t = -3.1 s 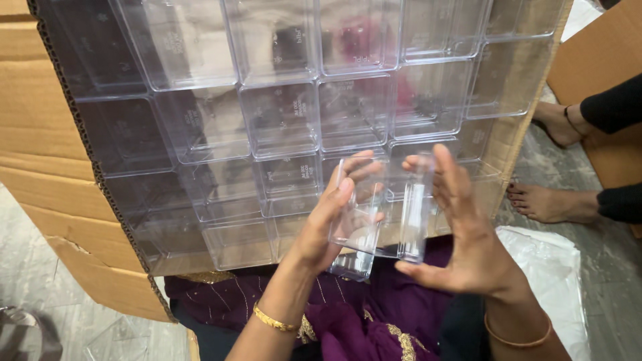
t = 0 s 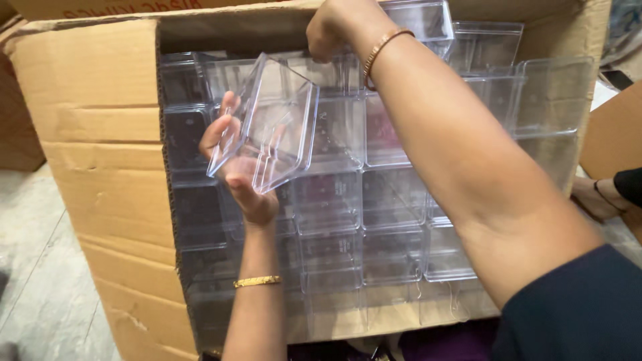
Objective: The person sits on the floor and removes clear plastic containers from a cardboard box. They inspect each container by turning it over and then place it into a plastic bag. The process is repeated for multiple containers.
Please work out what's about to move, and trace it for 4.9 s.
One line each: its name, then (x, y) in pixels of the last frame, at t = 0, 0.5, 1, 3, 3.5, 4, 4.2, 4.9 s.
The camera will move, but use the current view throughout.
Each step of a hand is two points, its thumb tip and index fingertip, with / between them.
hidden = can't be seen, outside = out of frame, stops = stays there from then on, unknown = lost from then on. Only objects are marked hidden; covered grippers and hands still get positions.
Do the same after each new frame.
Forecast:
clear plastic container: (279, 122) (286, 122) (303, 155) hidden (401, 217) (373, 226) (389, 240) (393, 262)
clear plastic lid: hidden hidden hidden (550, 174) (438, 220) (452, 236) (438, 245) (429, 257)
left hand: (231, 179)/(228, 121) (238, 169)/(237, 111) (277, 213)/(260, 145) (373, 167)/(336, 102) (404, 222)/(371, 173) (354, 193)/(382, 191) (368, 202)/(392, 197) (377, 256)/(380, 187)

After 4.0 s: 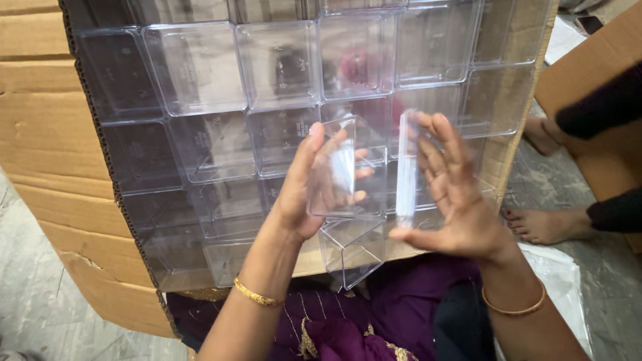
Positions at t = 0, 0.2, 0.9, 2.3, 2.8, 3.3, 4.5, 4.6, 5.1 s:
large cardboard box: (281, 145) (281, 145) (281, 145) (281, 145) (281, 145) (288, 139) (283, 109) (284, 130) (287, 137)
clear plastic container: (336, 168) (351, 182) (350, 199) hidden hidden hidden hidden hidden hidden
clear plastic lid: (406, 170) (393, 180) (385, 193) hidden hidden hidden hidden hidden hidden
left hand: (313, 132)/(347, 135) (326, 140)/(357, 141) (316, 177)/(329, 116) (261, 284)/(258, 281) (275, 283)/(267, 258) (166, 291)/(183, 257) (207, 242)/(217, 227) (203, 255)/(213, 237) (252, 289)/(228, 274)
right hand: (393, 236)/(434, 121) (380, 245)/(416, 126) (391, 251)/(385, 147) unknown

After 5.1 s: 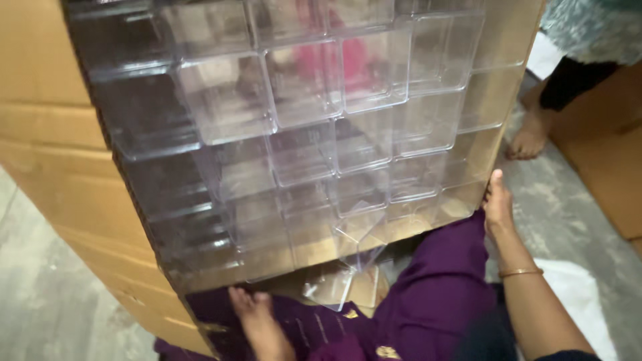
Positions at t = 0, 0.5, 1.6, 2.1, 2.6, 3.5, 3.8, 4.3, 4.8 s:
large cardboard box: (281, 135) (287, 148) (299, 163) stops
clear plastic container: hidden hidden hidden hidden hidden (359, 214) (385, 209) (395, 213) (386, 220)
clear plastic lid: hidden hidden (330, 286) (330, 286) (325, 290) (421, 216) (437, 219) (430, 213) (429, 223)
left hand: (253, 288)/(229, 275) (369, 244)/(351, 209) unknown
right hand: (499, 157)/(476, 157) (491, 162)/(476, 162) (353, 263)/(348, 235) (357, 251)/(344, 231) (325, 291)/(334, 266) (445, 221)/(437, 208) (443, 207)/(403, 200) (428, 223)/(411, 171) (409, 270)/(429, 194)

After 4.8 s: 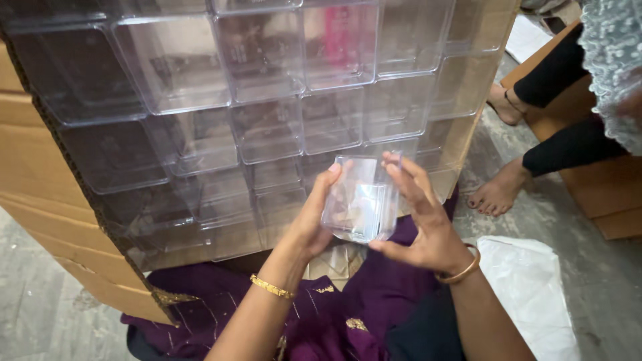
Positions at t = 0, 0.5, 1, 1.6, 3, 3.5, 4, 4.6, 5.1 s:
clear plastic container: (356, 199) (353, 208) (362, 217) (364, 219) (341, 216) (346, 229) (338, 210) (334, 212) hidden
clear plastic lid: (391, 199) (409, 214) (392, 222) (396, 226) hidden hidden hidden hidden hidden
clear plastic container: hidden hidden hidden hidden (334, 173) (333, 179) (305, 149) (303, 141) (329, 198)
clear plastic lid: hidden hidden hidden hidden hidden hidden hidden (332, 260) (406, 236)
left hand: (331, 170)/(355, 166) (331, 178)/(358, 173) (344, 184)/(367, 181) (339, 185)/(361, 183) (312, 218)/(302, 170) (325, 210)/(319, 161) (307, 199)/(282, 159) (264, 167)/(285, 139) (295, 182)/(328, 179)
right hand: (375, 246)/(392, 169) (384, 266)/(432, 169) (377, 274)/(409, 175) (382, 276)/(413, 176) (322, 246)/(363, 202) (323, 254)/(380, 209) (311, 214)/(354, 188) (324, 273)/(329, 238) (427, 229)/(434, 192)

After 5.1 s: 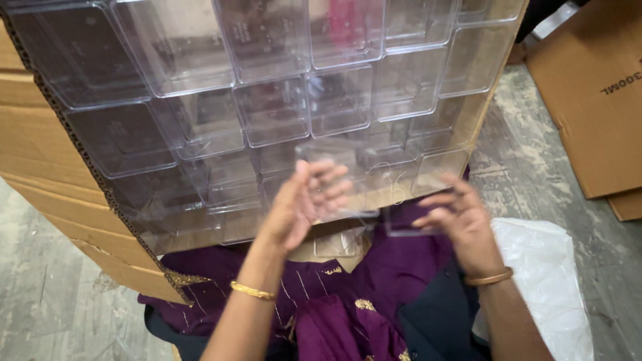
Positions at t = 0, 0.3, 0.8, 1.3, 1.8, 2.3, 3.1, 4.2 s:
clear plastic container: (336, 180) (367, 201) (359, 199) (361, 205) (365, 182) (347, 171) (341, 160) (341, 160)
clear plastic lid: (413, 219) (402, 207) (395, 194) (384, 208) (383, 184) hidden hidden hidden
left hand: (301, 164)/(334, 162) (350, 187)/(360, 183) (347, 178)/(353, 175) (351, 187)/(355, 187) (321, 169)/(333, 170) (328, 112)/(339, 73) (365, 149)/(357, 94) (417, 231)/(371, 143)
right hand: (436, 211)/(443, 174) (408, 207)/(409, 168) (392, 240)/(407, 147) (378, 256)/(388, 162) (352, 219)/(400, 150) (324, 181)/(376, 141) (400, 177)/(401, 148) (441, 193)/(437, 187)

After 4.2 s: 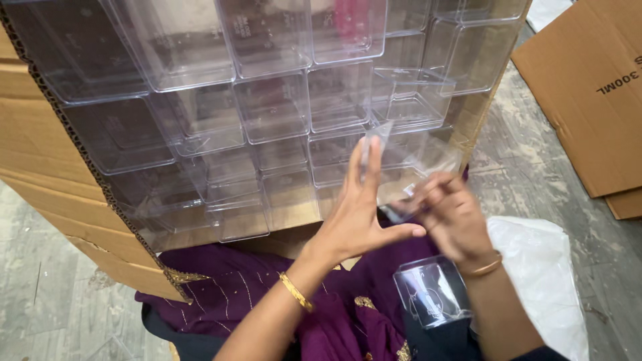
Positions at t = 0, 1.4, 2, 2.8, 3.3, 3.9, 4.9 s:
clear plastic container: (431, 291) (346, 194) (349, 207) (381, 223) (402, 204) (395, 188) (395, 188)
clear plastic lid: (421, 186) (385, 201) (379, 209) (400, 226) hidden hidden hidden
left hand: (415, 229)/(370, 140) (322, 175)/(348, 163) (328, 183)/(347, 174) (369, 184)/(361, 167) (368, 180)/(383, 144) (358, 184)/(376, 147) (350, 209)/(337, 159)
right hand: (439, 191)/(435, 186) (388, 212)/(396, 174) (367, 258)/(391, 163) (375, 260)/(420, 192) (381, 218)/(436, 185) (370, 222)/(403, 194) (327, 253)/(318, 213)

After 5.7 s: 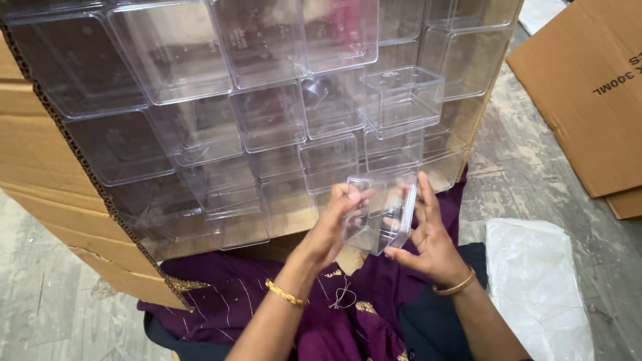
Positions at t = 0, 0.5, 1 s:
left hand: (355, 194)/(356, 195) (354, 185)/(360, 183) (362, 185)/(368, 185)

